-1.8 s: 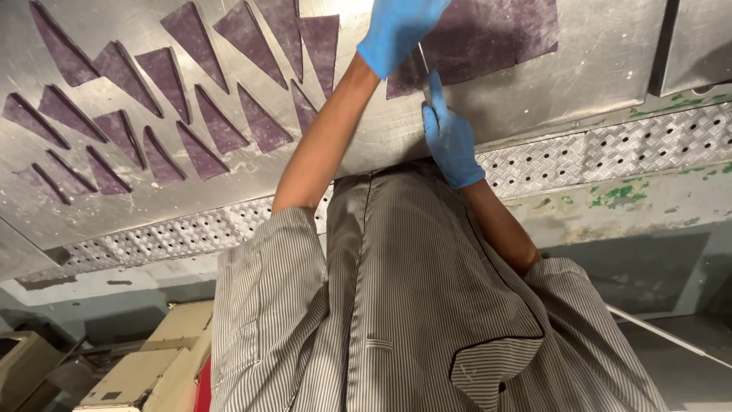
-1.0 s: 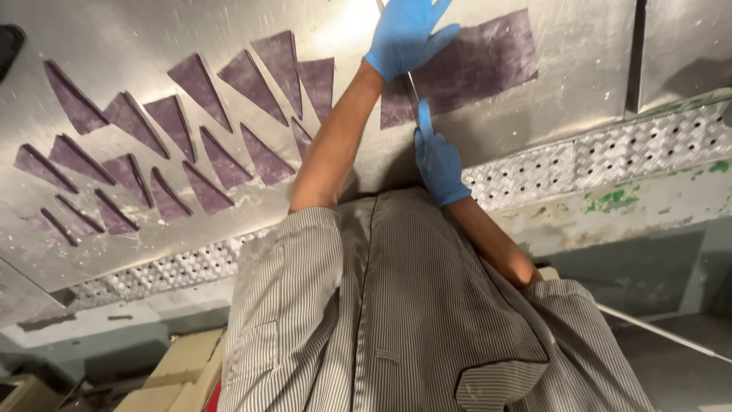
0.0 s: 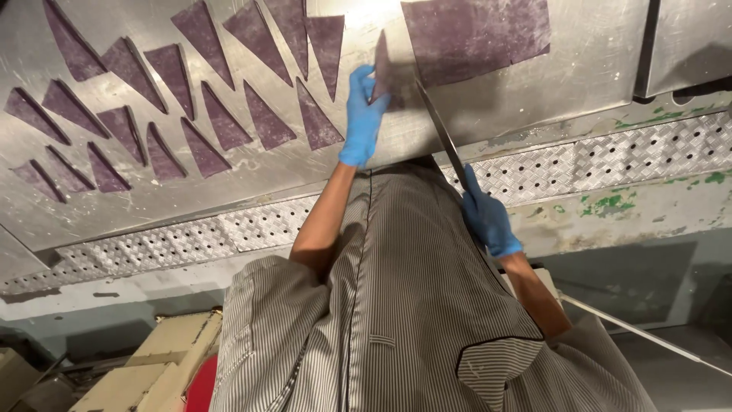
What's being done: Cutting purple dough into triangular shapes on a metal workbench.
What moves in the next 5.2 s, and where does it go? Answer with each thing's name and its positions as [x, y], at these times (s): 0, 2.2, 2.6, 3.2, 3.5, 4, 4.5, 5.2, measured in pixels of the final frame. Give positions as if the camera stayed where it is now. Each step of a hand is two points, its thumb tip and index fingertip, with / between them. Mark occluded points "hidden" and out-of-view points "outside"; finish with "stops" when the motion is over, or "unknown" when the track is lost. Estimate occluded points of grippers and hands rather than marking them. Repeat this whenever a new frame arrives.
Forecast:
long black-handled knife: [448, 147] [414, 82] [408, 85] [410, 115] [450, 169] [456, 77] [450, 78] [451, 85]
purple dough triangle: [385, 71] [357, 117] stops
purple dough triangle: hidden hidden hidden [400, 68] [379, 74] [357, 56] stops
right hand: [464, 194]/[473, 163] [403, 111]/[427, 84] [400, 111]/[420, 85] [404, 157]/[424, 131] [444, 211]/[462, 185] [458, 118]/[472, 83] [456, 114]/[468, 77] [453, 124]/[463, 90]

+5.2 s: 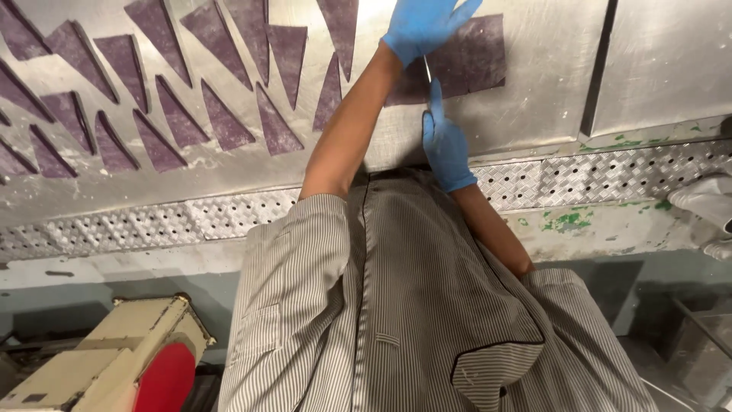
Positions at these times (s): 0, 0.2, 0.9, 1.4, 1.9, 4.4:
long black-handled knife: [429, 73] [427, 77] [432, 106] [477, 143] [456, 101] [430, 96]
purple dough triangle: [406, 87] [406, 87] [400, 53] [412, 24] hidden hidden
left hand: [466, 10]/outside [470, 16]/outside [396, 76]/[386, 63] [403, 10]/outside [420, 42]/[421, 13] [470, 71]/[472, 72]
right hand: [426, 113]/[439, 80] [425, 118]/[435, 129] [441, 157]/[454, 123] [470, 188]/[489, 160] [441, 143]/[464, 118] [410, 126]/[438, 101]

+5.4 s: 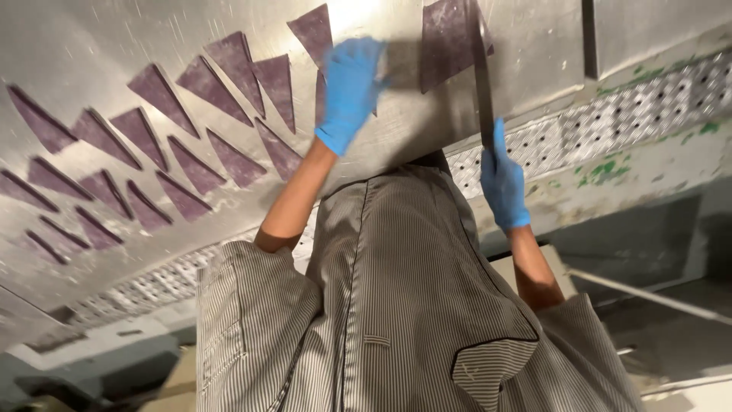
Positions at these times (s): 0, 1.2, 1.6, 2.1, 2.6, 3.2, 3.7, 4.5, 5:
long black-handled knife: [485, 97] [452, 61] [447, 42] [475, 129] [506, 99] [467, 65] [461, 67] [446, 68] [468, 136]
purple dough sheet: [452, 40] [452, 40] [452, 40] [452, 40] [452, 40] [464, 40] [455, 63] stops
purple dough triangle: [368, 86] [348, 91] stops
purple dough triangle: hidden [435, 81] [427, 34] [403, 62] [365, 80] stops
purple dough triangle: hidden hidden hidden hidden hidden hidden hidden [433, 61] [391, 82]
left hand: [387, 82]/[380, 53] outside [439, 51]/[406, 29] [412, 74]/[381, 44] [436, 23]/[427, 14] [436, 37]/[427, 31] [450, 17]/[437, 17] [422, 53]/[408, 10] [407, 71]/[400, 66]
right hand: [483, 152]/[501, 118] [454, 100]/[460, 66] [453, 72]/[462, 32] [498, 165]/[505, 130] [493, 145]/[515, 113] [460, 110]/[479, 75] [454, 110]/[469, 79] [442, 110]/[456, 79] [486, 171]/[494, 138]

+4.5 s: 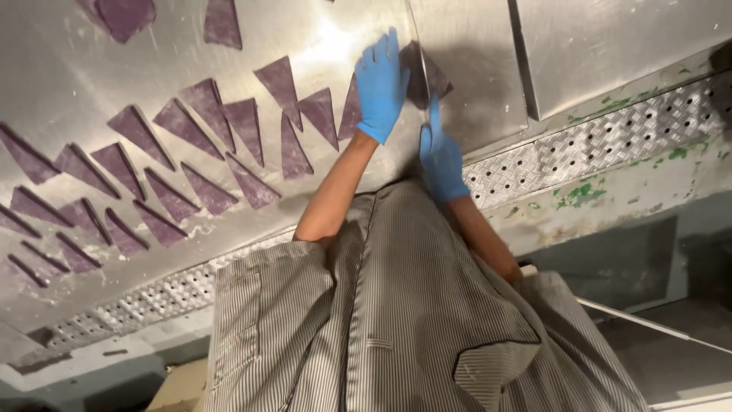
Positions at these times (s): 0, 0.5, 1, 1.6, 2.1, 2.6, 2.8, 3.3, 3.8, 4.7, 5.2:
long black-handled knife: [427, 82] [440, 163] outside [444, 52] stops
purple dough triangle: [350, 112] [350, 112] [350, 112] [383, 76] [299, 164] [407, 188] [421, 124] [320, 136] [371, 103] [349, 90] [324, 66]
purple dough triangle: hidden hidden hidden hidden hidden hidden [464, 64] outside outside stops
purple dough triangle: [414, 76] [373, 93] outside [363, 18] [363, 18] [363, 18] [363, 18] [363, 18] hidden hidden hidden
left hand: [404, 69]/[390, 28] [390, 85]/[383, 80] outside [360, 127]/[350, 109] [357, 152]/[351, 123] [410, 116]/[412, 101] [405, 94]/[411, 85] [347, 92]/[351, 80] [393, 103]/[401, 99] [441, 125]/[403, 85] [439, 127]/[398, 86]
right hand: [424, 124]/[437, 94] [467, 183]/[474, 151] outside [398, 61]/[420, 36] [358, 137]/[359, 110] [437, 110]/[427, 106] [487, 62]/[475, 73] outside [398, 62]/[387, 65] [374, 51]/[375, 57] [330, 5]/[336, 13]

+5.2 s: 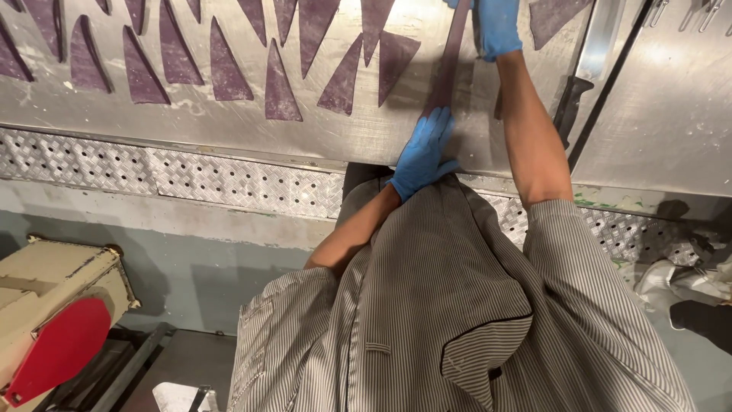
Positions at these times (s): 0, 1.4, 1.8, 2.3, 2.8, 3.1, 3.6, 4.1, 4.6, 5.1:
purple dough triangle: [447, 63] [451, 94] stops
left hand: [462, 165]/[449, 115] [434, 127]/[431, 123] [435, 121]/[441, 106] [437, 135]/[434, 126] [441, 131]/[439, 122] [436, 141]/[437, 130] [437, 131]/[437, 120] [440, 126]/[441, 111] [440, 119]/[441, 98] [439, 107]/[455, 79]
right hand: [446, 21]/[444, 29] [455, 134]/[459, 128] [459, 128]/[461, 119] [447, 138]/[456, 127] [444, 143]/[454, 131] [449, 138]/[451, 130] [446, 136]/[447, 124] [445, 129]/[447, 117] [445, 121]/[449, 105] [442, 111]/[458, 85]

